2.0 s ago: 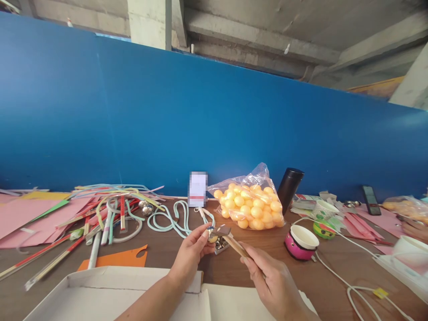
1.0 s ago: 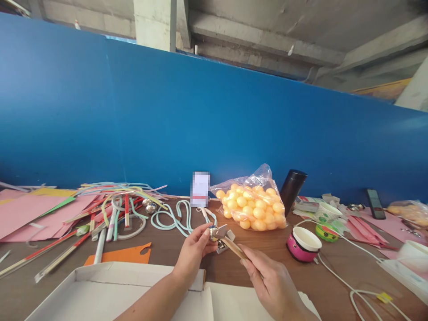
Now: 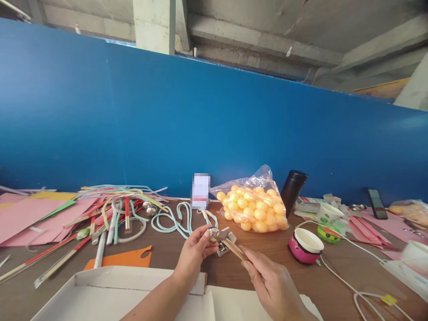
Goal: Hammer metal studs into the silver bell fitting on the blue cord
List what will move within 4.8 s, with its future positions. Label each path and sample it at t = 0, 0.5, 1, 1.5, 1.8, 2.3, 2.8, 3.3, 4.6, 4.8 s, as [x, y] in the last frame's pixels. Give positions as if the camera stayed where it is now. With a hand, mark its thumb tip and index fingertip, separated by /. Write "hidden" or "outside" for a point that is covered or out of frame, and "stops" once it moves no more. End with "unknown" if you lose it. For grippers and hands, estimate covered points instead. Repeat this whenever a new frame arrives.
wooden-handled hammer: [234, 249] [234, 251] [241, 244] [239, 244] [240, 244] [240, 245] [240, 245] [246, 243] [267, 255] [266, 256]
right hand: [251, 265]/[241, 249] [250, 266]/[240, 249] [254, 262]/[246, 243] [255, 260]/[246, 244] [255, 261]/[247, 243] [255, 262]/[246, 245] [254, 262]/[246, 245] [261, 262]/[253, 243] [271, 260]/[265, 253] [270, 261]/[264, 252]

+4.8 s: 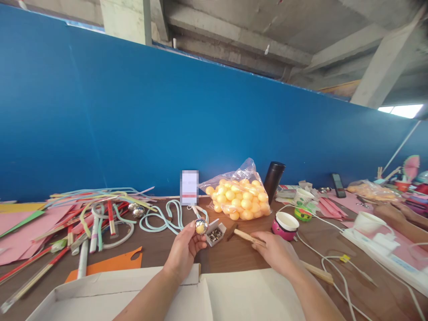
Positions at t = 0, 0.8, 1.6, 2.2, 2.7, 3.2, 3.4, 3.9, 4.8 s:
wooden-handled hammer: [253, 239] [252, 241] [273, 256] stops
small metal stud: hidden hidden hidden hidden hidden [220, 223] [218, 222] [217, 221] [209, 226]
left hand: [197, 224]/[203, 224] [198, 224]/[204, 220] [200, 225]/[205, 222] [199, 224]/[206, 222] [199, 224]/[205, 221] [199, 225]/[204, 221] [199, 225]/[203, 221] [199, 225]/[201, 215] [203, 226]/[204, 220]
right hand: [256, 243]/[252, 237] [257, 246]/[253, 240] [238, 235]/[233, 235] [222, 232]/[221, 235] [220, 230]/[218, 232] [220, 220]/[220, 226] [218, 220]/[221, 226] [219, 219]/[218, 227] [214, 226]/[213, 228]

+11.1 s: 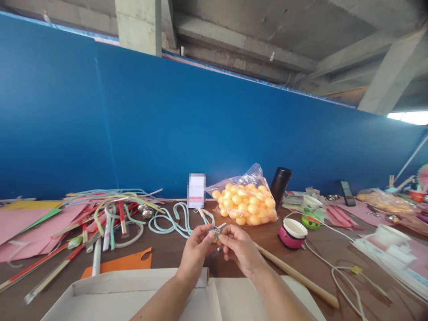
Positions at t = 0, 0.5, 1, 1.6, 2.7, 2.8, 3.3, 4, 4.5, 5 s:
wooden-handled hammer: [280, 263] [245, 236] [254, 245] [255, 234] [246, 238] [245, 240] stops
right hand: [219, 234]/[222, 237] [245, 240]/[247, 239] [269, 258]/[261, 251] [255, 245]/[250, 241] [252, 250]/[241, 236] stops

